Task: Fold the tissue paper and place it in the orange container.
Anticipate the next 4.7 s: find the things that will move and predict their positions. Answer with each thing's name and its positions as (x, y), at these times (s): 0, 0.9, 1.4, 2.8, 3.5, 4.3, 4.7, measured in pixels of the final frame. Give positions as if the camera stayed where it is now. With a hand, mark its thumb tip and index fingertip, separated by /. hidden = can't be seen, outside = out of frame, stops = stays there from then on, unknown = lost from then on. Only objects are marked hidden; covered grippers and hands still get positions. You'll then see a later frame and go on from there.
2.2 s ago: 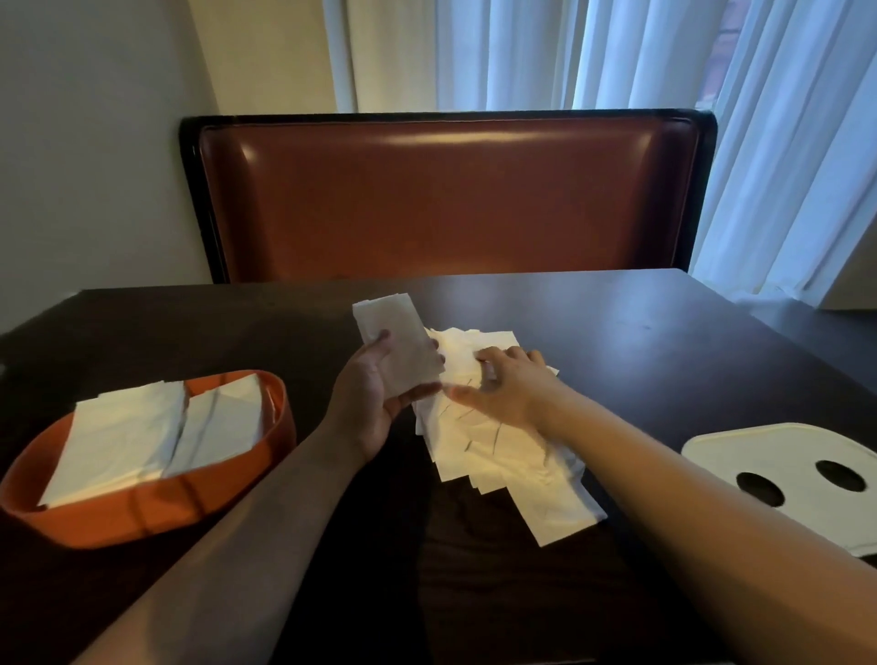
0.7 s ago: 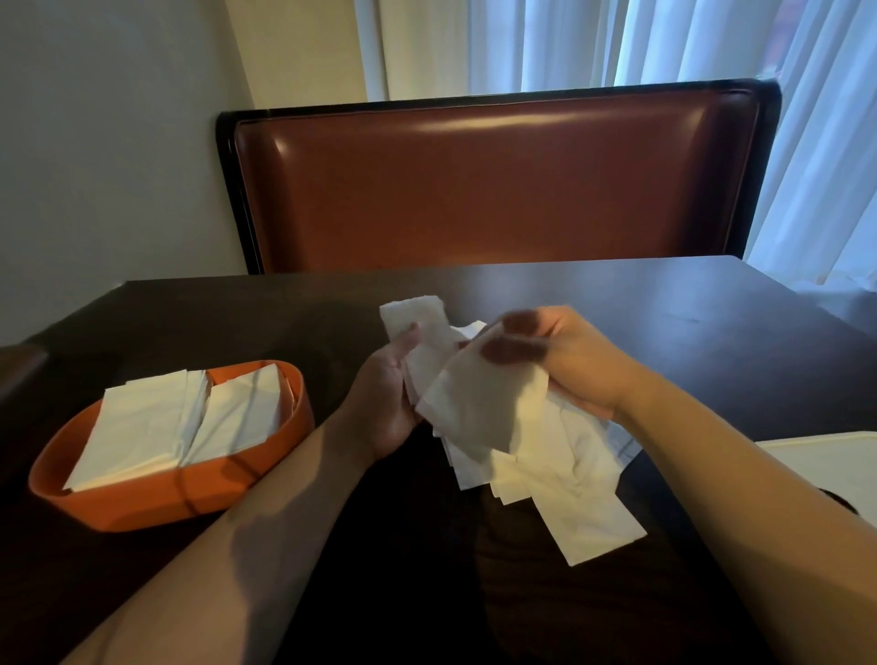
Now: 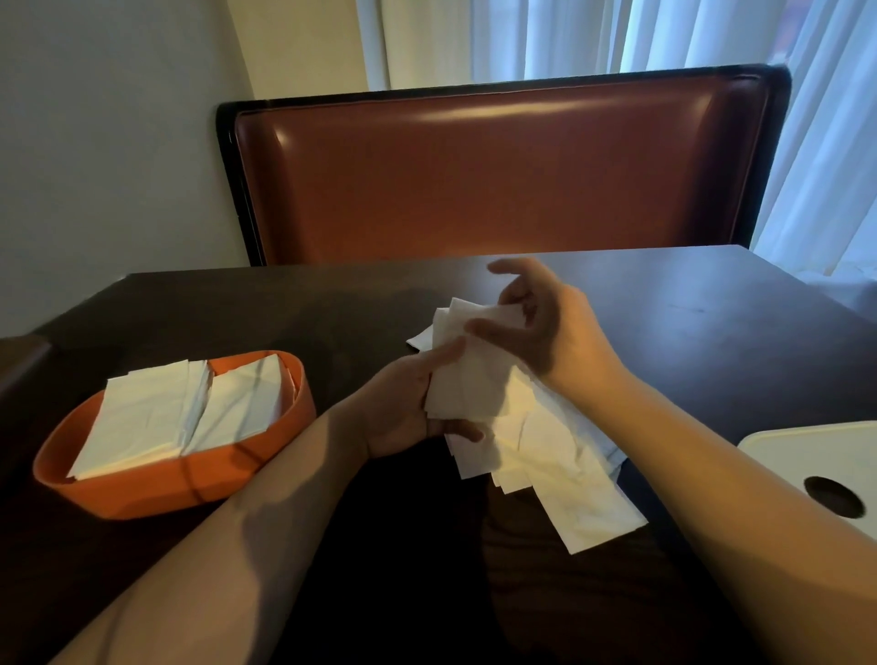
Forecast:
stack of folded white tissues: (452, 350) (453, 349) (456, 349) (450, 353) (456, 350) (403, 327) (399, 328)
white tissue: (476, 363) (457, 346) (460, 346) (460, 329) hidden hidden hidden
left hand: (462, 343)/(490, 355) (424, 307)/(478, 326) (428, 311)/(479, 323) (407, 301)/(477, 331) (467, 350)/(485, 344) (418, 315)/(422, 316) (409, 313)/(418, 314)
right hand: (469, 319)/(486, 270) (484, 311)/(482, 320) (487, 307)/(486, 305) (488, 291)/(483, 294) (468, 313)/(456, 320) (474, 355)/(487, 326) (457, 362)/(485, 326)

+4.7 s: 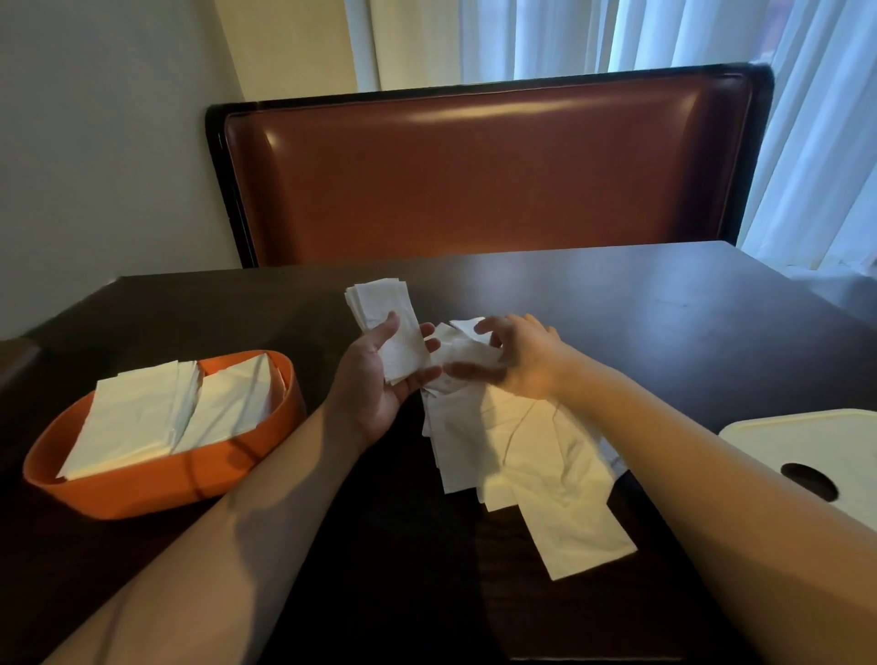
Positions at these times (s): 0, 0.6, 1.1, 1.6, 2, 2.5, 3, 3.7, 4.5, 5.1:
stack of folded white tissues: (389, 328) (383, 325) (383, 326) (376, 325) (380, 325) (382, 319) (391, 322) (393, 318) (431, 347) (419, 345)
white tissue: (463, 350) (472, 341) (480, 348) (495, 320) (460, 328) (459, 350) (484, 342) (489, 333) (465, 349) (455, 341)
left hand: (399, 312)/(408, 314) (394, 311)/(404, 313) (393, 311)/(403, 313) (388, 312)/(391, 318) (389, 299)/(421, 301) (423, 335)/(420, 318) (426, 327)/(429, 324) (419, 316)/(431, 323) (420, 313)/(474, 332) (411, 307)/(457, 320)
right hand: (447, 360)/(475, 324) (483, 352)/(479, 325) (492, 369)/(531, 363) (509, 320)/(518, 322) (471, 330)/(470, 330) (472, 330)/(481, 340) (481, 309)/(481, 313) (481, 301)/(488, 309) (470, 305)/(466, 311) (464, 312)/(476, 326)

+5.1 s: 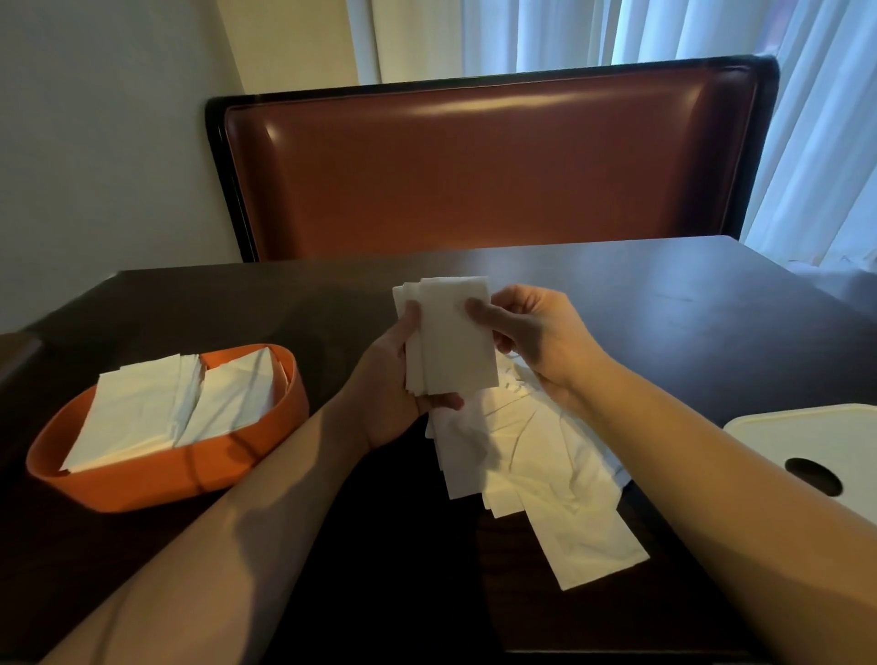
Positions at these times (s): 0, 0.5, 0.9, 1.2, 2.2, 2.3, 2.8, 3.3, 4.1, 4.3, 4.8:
stack of folded white tissues: (422, 339) (450, 344) (377, 306) (380, 312) (409, 309) (408, 308) (413, 310) (392, 301) (449, 342) (455, 345) (393, 316)
white tissue: hidden hidden (456, 342) (459, 342) (479, 323) (476, 328) (485, 332) (465, 358) (454, 343) hidden hidden
left hand: (413, 300)/(460, 314) (453, 317)/(484, 326) (394, 300)/(408, 299) (390, 303)/(406, 306) (455, 336)/(448, 312) (454, 348)/(447, 326) (454, 346)/(446, 332) (434, 331)/(436, 299) (409, 295)/(485, 313) (434, 305)/(487, 325) (406, 303)/(417, 314)
right hand: (468, 306)/(479, 320) (456, 305)/(456, 302) (471, 308)/(470, 313) (474, 317)/(492, 350) (493, 276)/(485, 301) (493, 275)/(481, 299) (493, 283)/(483, 268) (493, 264)/(476, 296) (461, 299)/(467, 297) (464, 297)/(475, 280) (513, 292)/(517, 302)

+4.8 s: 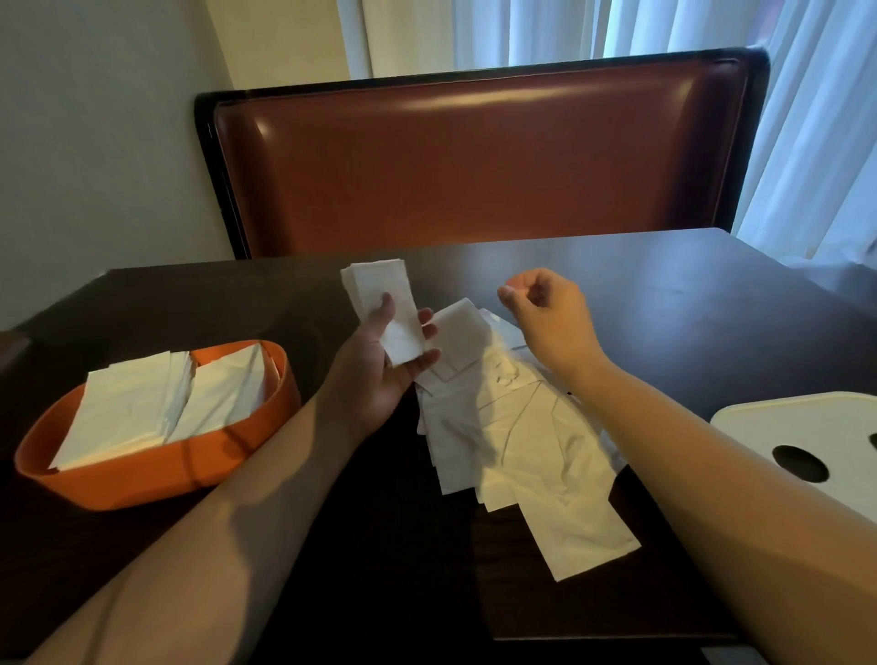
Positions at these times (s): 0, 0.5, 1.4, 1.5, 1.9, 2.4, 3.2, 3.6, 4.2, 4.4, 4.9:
stack of folded white tissues: (384, 310) (374, 313) (436, 339) (437, 334) (404, 321) (386, 322) (402, 324) (409, 319) (378, 309) (380, 309) (388, 311)
white tissue: (460, 333) (482, 317) (444, 339) (443, 333) hidden hidden hidden hidden hidden hidden hidden
white tissue: hidden hidden hidden hidden (478, 327) (481, 314) (489, 274) (471, 305) (446, 336) stops
left hand: (396, 297)/(408, 308) (384, 295)/(393, 306) (423, 323)/(458, 323) (411, 309)/(460, 321) (398, 288)/(438, 298) (372, 284)/(404, 304) (389, 284)/(425, 293) (455, 353)/(461, 329) (415, 311)/(420, 305) (414, 307)/(416, 301) (416, 313)/(428, 309)
right hand: (504, 285)/(508, 295) (482, 298)/(487, 303) (456, 294)/(452, 294) (462, 290)/(461, 285) (485, 293)/(500, 300) (491, 335)/(509, 331) (491, 278)/(487, 262) (466, 294)/(473, 277) (449, 323)/(452, 310) (451, 324)/(456, 310) (452, 319)/(459, 300)

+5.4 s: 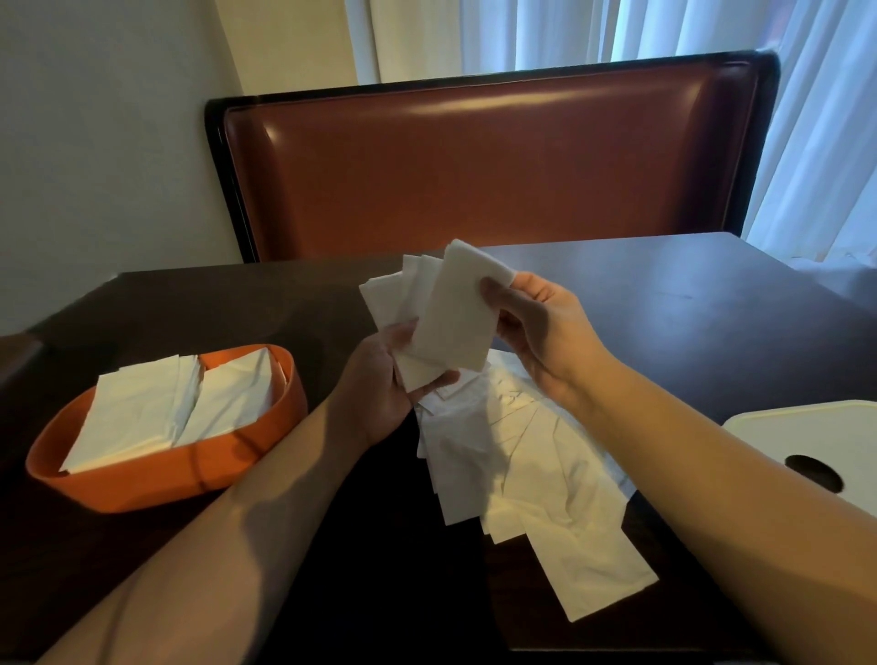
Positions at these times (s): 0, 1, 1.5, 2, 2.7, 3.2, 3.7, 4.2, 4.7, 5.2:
stack of folded white tissues: (400, 322) (435, 352) (433, 354) (437, 355) (426, 333) (457, 317) (480, 318) (454, 343) (376, 314) (381, 318)
white tissue: (462, 306) (460, 333) (459, 321) (469, 288) hidden hidden hidden hidden hidden hidden
white tissue: hidden hidden hidden hidden hidden (448, 370) (450, 372) (451, 373) (452, 375) (458, 329)
left hand: (434, 322)/(438, 311) (411, 295)/(479, 327) (415, 299)/(476, 323) (404, 297)/(478, 314) (432, 311)/(461, 315) (431, 324)/(424, 297) (412, 295)/(459, 330) (463, 337)/(484, 337) (386, 302)/(405, 306) (390, 299)/(397, 305)
right hand: (485, 288)/(479, 284) (468, 300)/(471, 296) (471, 294)/(465, 292) (496, 258)/(482, 264) (458, 295)/(469, 296) (471, 323)/(481, 316) (489, 303)/(483, 295) (455, 311)/(457, 293) (450, 403)/(441, 361) (483, 311)/(479, 324)

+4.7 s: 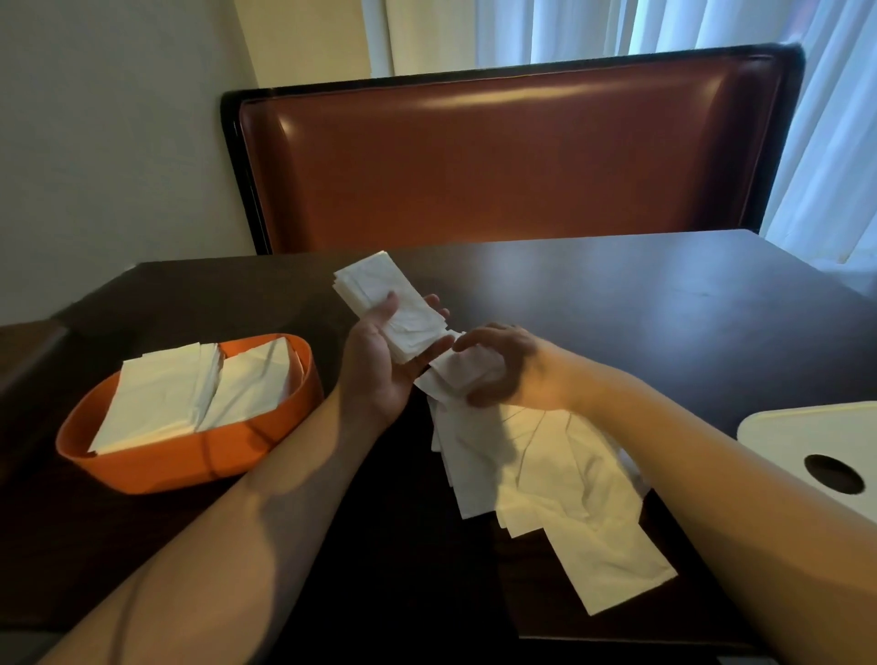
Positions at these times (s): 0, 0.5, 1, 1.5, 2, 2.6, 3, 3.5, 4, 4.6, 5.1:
stack of folded white tissues: (392, 306) (396, 310) (422, 323) (434, 333) (441, 318) (474, 336) (459, 269) (272, 315) (257, 368) (237, 364) (237, 364)
white tissue: (466, 367) (473, 322) (488, 314) (465, 333) hidden hidden hidden hidden hidden hidden hidden
white tissue: hidden hidden hidden hidden hidden hidden hidden hidden hidden (437, 364) (480, 341)
left hand: (402, 294)/(421, 298) (406, 291)/(413, 297) (434, 303)/(445, 313) (421, 287)/(470, 308) (429, 295)/(470, 307) (458, 352)/(461, 329) (434, 276)/(433, 268) (216, 310)/(190, 298) (212, 364)/(184, 329) (384, 340)/(380, 326) (478, 373)/(460, 369)
right hand: (464, 396)/(454, 354) (498, 304)/(494, 318) (485, 349)/(487, 302) (474, 306)/(484, 307) (471, 290)/(481, 297) (490, 360)/(484, 335) (475, 255)/(471, 258) (279, 286)/(283, 274) (249, 333)/(248, 314) (411, 294)/(413, 295) (485, 338)/(502, 335)

